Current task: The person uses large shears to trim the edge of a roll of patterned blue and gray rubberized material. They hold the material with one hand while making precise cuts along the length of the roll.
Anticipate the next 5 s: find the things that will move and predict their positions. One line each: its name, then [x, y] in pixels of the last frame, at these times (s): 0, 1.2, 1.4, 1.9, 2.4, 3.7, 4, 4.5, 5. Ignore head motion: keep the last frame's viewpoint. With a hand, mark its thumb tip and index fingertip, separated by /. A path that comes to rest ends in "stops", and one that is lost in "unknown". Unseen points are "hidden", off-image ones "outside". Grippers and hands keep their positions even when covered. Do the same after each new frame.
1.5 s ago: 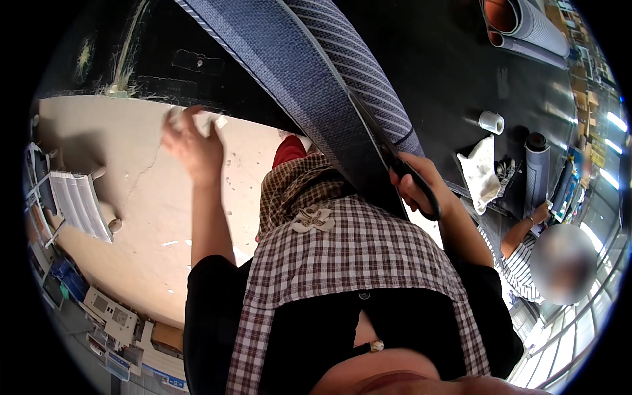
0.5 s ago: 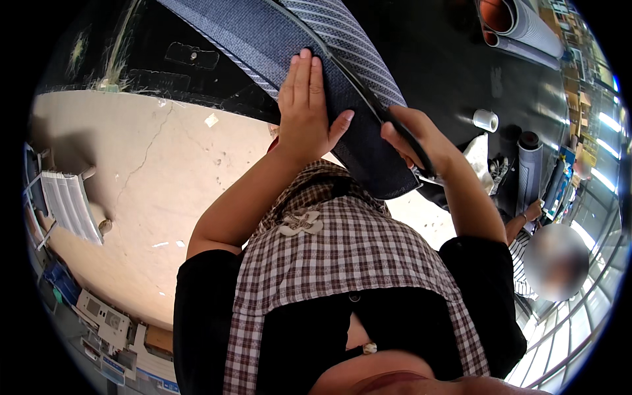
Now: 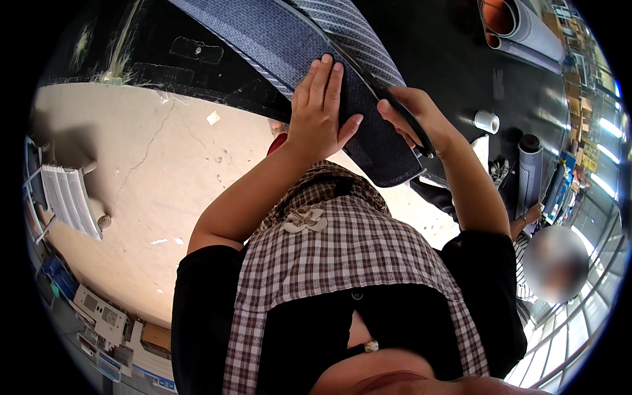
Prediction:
rolled blue striped mat: [301, 44] [322, 21] [313, 21] [192, 84] [59, 206] [44, 212] [60, 205] [73, 196] [69, 196]
large black-handled shears: [377, 94] [430, 68] [410, 50] [344, 85] [73, 196] [36, 200] [52, 190] [65, 167] [64, 177]
left hand: [360, 115]/[337, 64] [352, 62]/[304, 57] [358, 79]/[316, 71] [263, 180]/[231, 141] [77, 226]/[83, 197] [44, 209]/[50, 208] [61, 199]/[69, 203] [71, 180]/[73, 192] [71, 185]/[71, 189]
right hand: [371, 103]/[395, 125] [418, 76]/[425, 68] [398, 79]/[400, 54] [323, 143]/[338, 106] [84, 218]/[71, 184] [37, 199]/[35, 194] [54, 192]/[53, 185] [64, 169]/[67, 163] [60, 177]/[68, 171]

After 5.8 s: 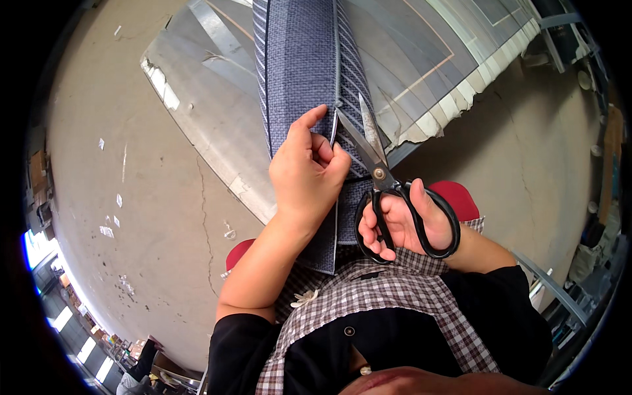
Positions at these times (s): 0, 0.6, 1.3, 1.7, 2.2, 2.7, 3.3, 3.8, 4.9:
rolled blue striped mat: [306, 69] [294, 75] [282, 81] [277, 84] [272, 85] [270, 88] [267, 89] [269, 89] [261, 87]
large black-handled shears: [382, 178] [370, 180] [357, 182] [351, 189] [341, 185] [329, 188] [329, 198] [333, 192] [354, 177]
left hand: [333, 144]/[319, 109] [322, 148]/[310, 114] [312, 154]/[299, 120] [308, 156]/[295, 122] [305, 160]/[291, 125] [304, 161]/[291, 128] [286, 158]/[267, 142] [306, 166]/[291, 173] [325, 156]/[317, 148]
right hand: [423, 167]/[367, 226] [413, 169]/[355, 229] [399, 171]/[341, 228] [394, 180]/[338, 235] [377, 177]/[325, 229] [350, 184]/[328, 234] [335, 223]/[330, 243] [353, 196]/[319, 234] [369, 157]/[357, 195]

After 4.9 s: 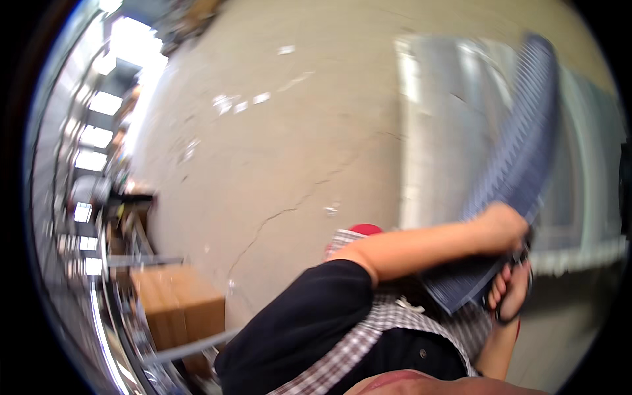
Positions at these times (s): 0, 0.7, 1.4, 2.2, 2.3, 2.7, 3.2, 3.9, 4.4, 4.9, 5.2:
rolled blue striped mat: [512, 173] [525, 156] [525, 159] [518, 156] [522, 147] [505, 172] [502, 199] [502, 195] [506, 196] stops
large black-handled shears: [515, 265] [519, 238] [521, 237] [548, 237] [541, 223] [535, 183] [568, 218] [536, 242] stops
left hand: [512, 241]/[509, 233] [515, 206]/[511, 203] [518, 210]/[512, 207] [510, 196]/[502, 190] [510, 186]/[503, 162] [493, 221]/[470, 189] [512, 226]/[530, 196] [507, 204]/[506, 195] [511, 206]/[508, 202] [511, 204]/[508, 200] [508, 200]/[507, 190]
right hand: [531, 260]/[507, 276] [527, 246]/[493, 260] [529, 243]/[502, 270] [524, 231]/[525, 239] [515, 216]/[527, 225] [512, 207]/[526, 181] [552, 233]/[564, 218] [525, 261]/[556, 243] [525, 259]/[556, 244] [525, 260]/[557, 246] [523, 262]/[554, 252]

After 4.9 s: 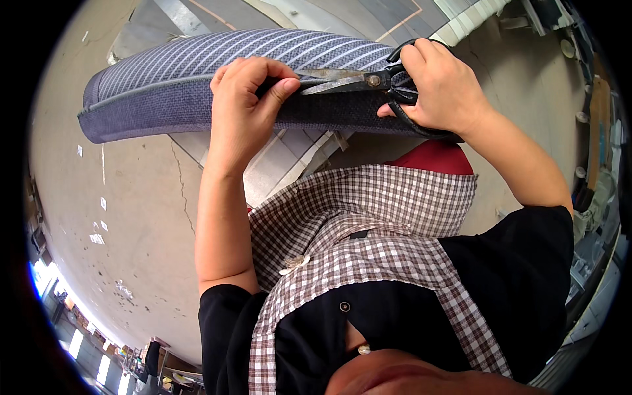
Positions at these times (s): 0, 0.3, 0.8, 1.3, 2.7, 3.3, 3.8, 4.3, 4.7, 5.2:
large black-handled shears: [378, 81] [380, 83] [369, 80] [373, 83] [368, 80] [405, 74] [368, 79] [359, 77] [364, 79] [358, 76]
left hand: [295, 81]/[286, 81] [287, 81]/[273, 73] [277, 81]/[266, 68] [275, 78]/[262, 69] [277, 78]/[256, 66] [257, 84]/[250, 77] stops
right hand: [382, 108]/[412, 62] [384, 111]/[414, 69] [373, 109]/[401, 61] [377, 114]/[406, 68] [370, 108]/[403, 65] [402, 107]/[429, 60] [376, 104]/[401, 57] [365, 105]/[394, 58] [370, 106]/[401, 66] [362, 103]/[392, 60]

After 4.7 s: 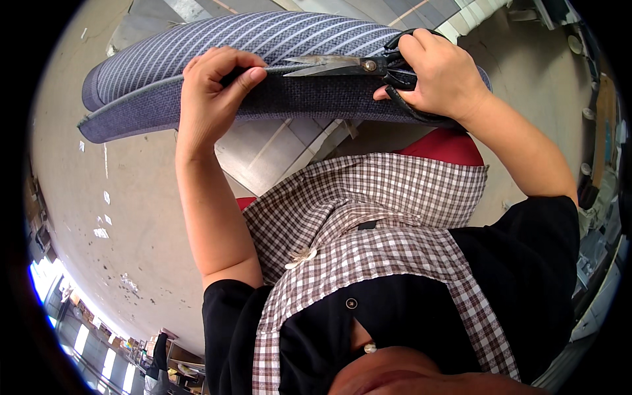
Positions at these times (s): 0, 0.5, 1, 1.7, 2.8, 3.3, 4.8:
rolled blue striped mat: [286, 64] [285, 63] [283, 63] [285, 60] [283, 61] [282, 62] [224, 72]
large black-handled shears: [373, 66] [367, 63] [377, 61] [363, 60] [360, 58] [364, 62] [361, 43]
left hand: [265, 70]/[257, 68] [265, 69]/[258, 67] [265, 66]/[256, 64] [268, 65]/[258, 63] [270, 65]/[262, 62] [263, 67]/[252, 53] [250, 71]/[239, 52]
right hand: [379, 93]/[411, 53] [372, 89]/[402, 47] [380, 89]/[410, 47] [372, 85]/[400, 42] [367, 86]/[396, 40] [370, 92]/[402, 50] [367, 68]/[395, 27]

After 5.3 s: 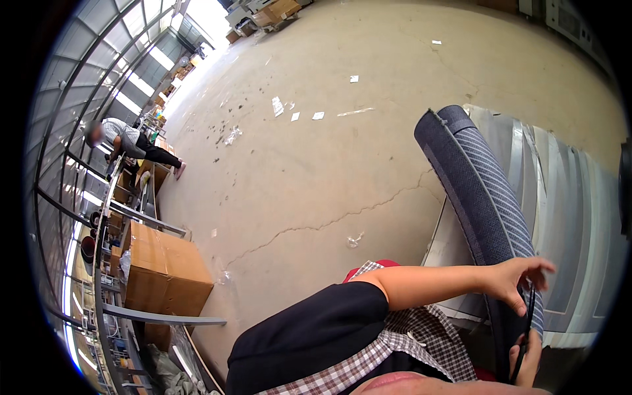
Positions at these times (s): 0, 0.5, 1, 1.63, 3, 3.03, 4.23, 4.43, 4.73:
rolled blue striped mat: [499, 227] [498, 226] [498, 224] [495, 214] [527, 278] [526, 278] stops
large black-handled shears: [525, 331] [513, 337] [544, 330] [562, 318] [565, 302] [565, 301] [555, 298] stops
left hand: [524, 314]/[544, 288] [521, 205]/[521, 214] [511, 282]/[520, 260] [529, 301]/[529, 298] [532, 289]/[538, 287] [532, 292]/[537, 289] [523, 292]/[530, 293] [521, 296]/[527, 296] [524, 278]/[514, 282]
right hand: [515, 345]/[522, 339] [521, 340]/[498, 352] [531, 338]/[549, 325] [553, 328]/[562, 317] [545, 308]/[556, 314] [545, 308]/[557, 314] [536, 304]/[550, 312] stops

